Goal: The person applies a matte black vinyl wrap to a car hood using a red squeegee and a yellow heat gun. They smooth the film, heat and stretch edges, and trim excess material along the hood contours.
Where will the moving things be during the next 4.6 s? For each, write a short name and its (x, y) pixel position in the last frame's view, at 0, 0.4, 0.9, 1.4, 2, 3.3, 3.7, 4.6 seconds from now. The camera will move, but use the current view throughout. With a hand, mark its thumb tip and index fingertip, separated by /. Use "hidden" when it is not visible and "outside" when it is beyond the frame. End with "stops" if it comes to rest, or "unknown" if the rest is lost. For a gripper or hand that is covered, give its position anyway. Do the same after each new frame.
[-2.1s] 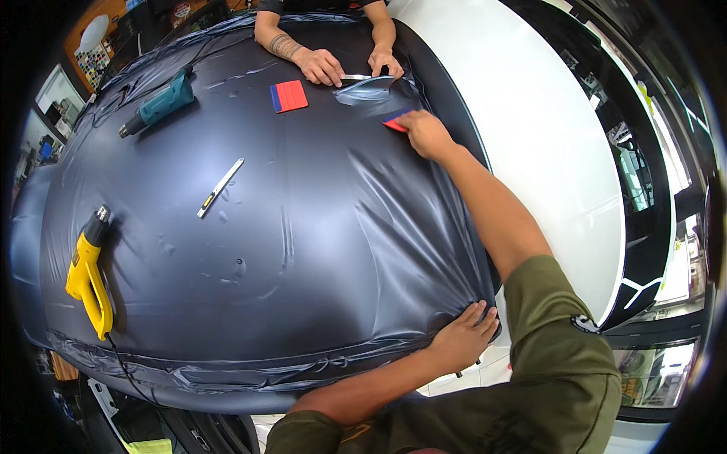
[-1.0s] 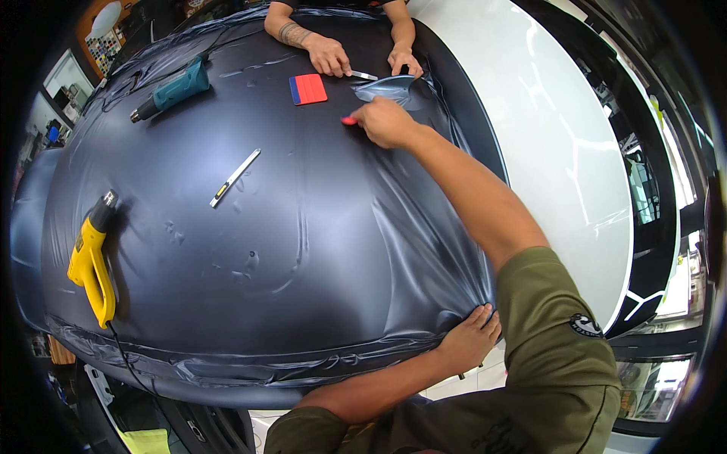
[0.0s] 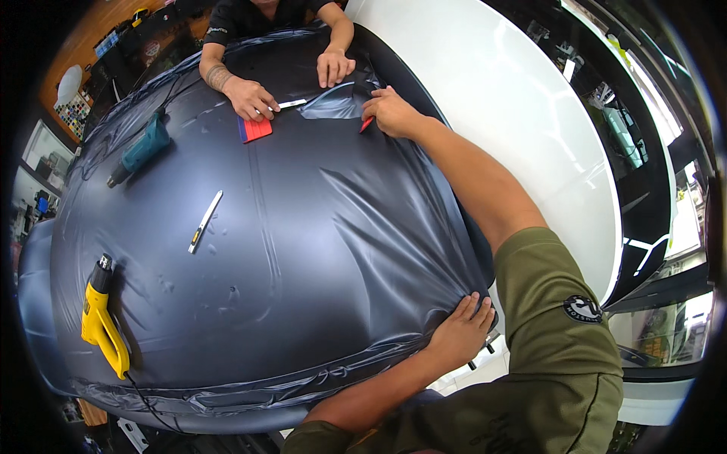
red squeegee with blue felt edge: (368, 123) (369, 124) (346, 139) (364, 425) (323, 348) stops
matte black vinyl wrap sheet: (256, 236) (253, 237) (257, 234) (259, 233) (254, 242) (273, 210) (262, 208) (266, 204)
left hand: (480, 335)/(488, 309) (479, 332)/(488, 306) (482, 331)/(492, 306) (481, 338)/(488, 308) (484, 343)/(489, 317) (431, 161)/(437, 156) (391, 146)/(393, 132) (396, 152)/(392, 131)
right hand: (380, 120)/(367, 116) (390, 130)/(371, 124) (359, 146)/(337, 139) outside (427, 169)/(435, 161) (415, 128)/(428, 139) (414, 119)/(417, 120) (417, 127)/(423, 124)

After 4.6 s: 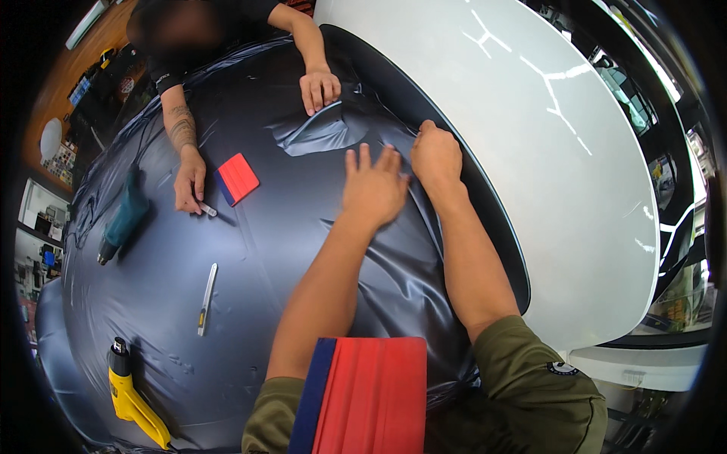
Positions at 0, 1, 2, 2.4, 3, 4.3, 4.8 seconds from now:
red squeegee with blue felt edge: (362, 397) (362, 397) (385, 136) (373, 140) (386, 83) (407, 190) (390, 194)
matte black vinyl wrap sheet: (267, 261) (263, 264) (271, 264) (269, 264) (267, 263) (269, 297) (275, 316)
left hand: (402, 176)/(392, 151) (443, 210)/(439, 175) (481, 235)/(481, 193) (473, 230)/(467, 189) (479, 230)/(470, 190) (463, 317)/(459, 284) (421, 418)/(394, 393)
right hand: (421, 142)/(427, 137) (413, 135)/(417, 132) (393, 151)/(395, 148) (379, 159)/(381, 156) (389, 96)/(395, 94) (426, 188)/(419, 191) (435, 215)/(417, 207)

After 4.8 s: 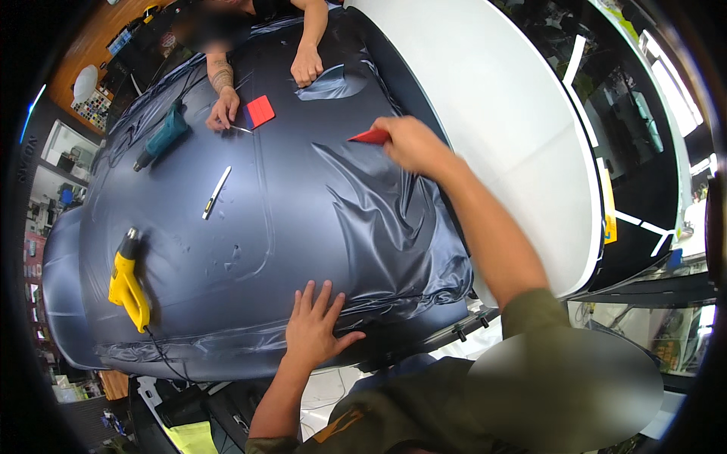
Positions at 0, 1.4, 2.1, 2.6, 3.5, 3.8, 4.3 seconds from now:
red squeegee with blue felt edge: (371, 136) (420, 377) stops
matte black vinyl wrap sheet: (261, 204) hidden (279, 289) (276, 293) (299, 294) (290, 285) (275, 271)
right hand: (388, 141)/(376, 135) (412, 287)/(420, 265) (427, 270)/(429, 266) (428, 276)/(431, 277) (432, 271)/(413, 261) (432, 230)/(410, 230) (438, 198)/(416, 191)

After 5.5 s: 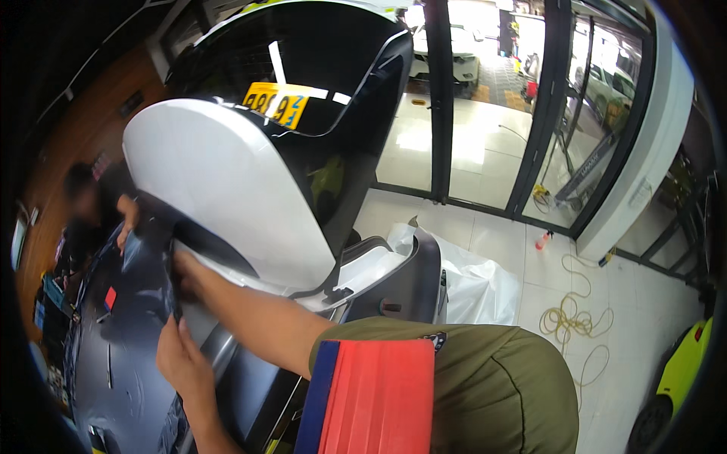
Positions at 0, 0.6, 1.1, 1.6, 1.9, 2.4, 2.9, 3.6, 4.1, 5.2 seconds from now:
matte black vinyl wrap sheet: (125, 340) (138, 372) (136, 374) (131, 372) (134, 369) (133, 374) (137, 375) (138, 381) (132, 384) (133, 396)
left hand: (178, 326)/(172, 317) (230, 322)/(218, 311) (231, 323)/(220, 310) (207, 302)/(204, 291) (227, 305)/(221, 289) (227, 308)/(220, 290) (231, 307)/(222, 289) (234, 308)/(227, 293) (225, 306)/(217, 288) unknown
right hand: (177, 254)/(163, 268) (193, 259)/(181, 273) (185, 255)/(173, 265) (195, 254)/(184, 260) (259, 273)/(247, 276) (266, 279)/(253, 280) (271, 282)/(257, 279) (236, 276)/(222, 267) (209, 226)/(189, 203) (240, 247)/(221, 255)

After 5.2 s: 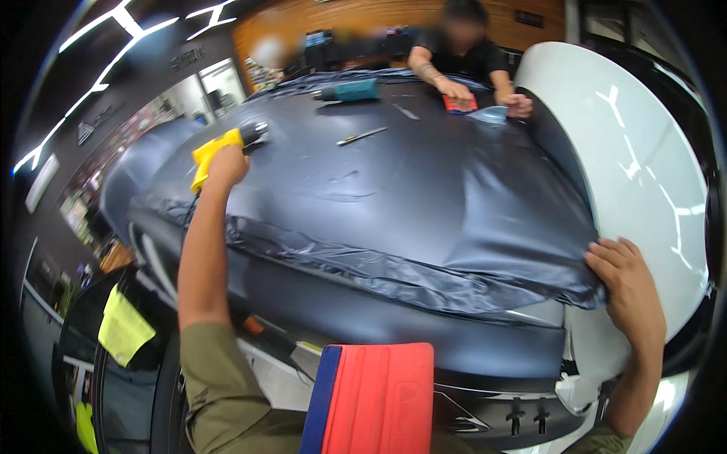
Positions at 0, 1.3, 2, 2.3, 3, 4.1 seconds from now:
yellow heat gun: (219, 151) (341, 50) (401, 62) (407, 64) (459, 68) (425, 70)
matte black vinyl wrap sheet: (369, 182) (415, 182) (428, 190) stops
left hand: (248, 160)/(240, 154) (280, 83)/(275, 48) (326, 86)/(324, 47) (334, 88)/(332, 50) (383, 87)/(383, 49) (353, 92)/(352, 55)

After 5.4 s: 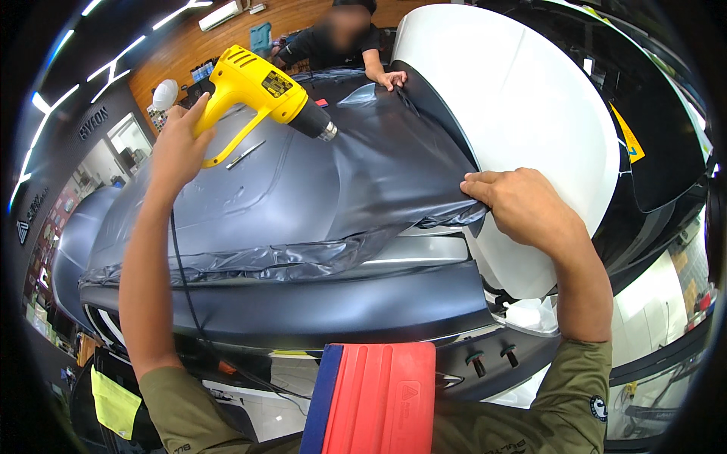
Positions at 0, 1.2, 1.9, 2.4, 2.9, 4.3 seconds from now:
yellow heat gun: (258, 93) (302, 78) (338, 66) (234, 101) (296, 83) (164, 192)
left hand: (209, 130)/(206, 93) (252, 106)/(253, 70) (302, 86)/(298, 56) (201, 131)/(193, 104) (262, 112)/(255, 82) (153, 197)/(145, 188)

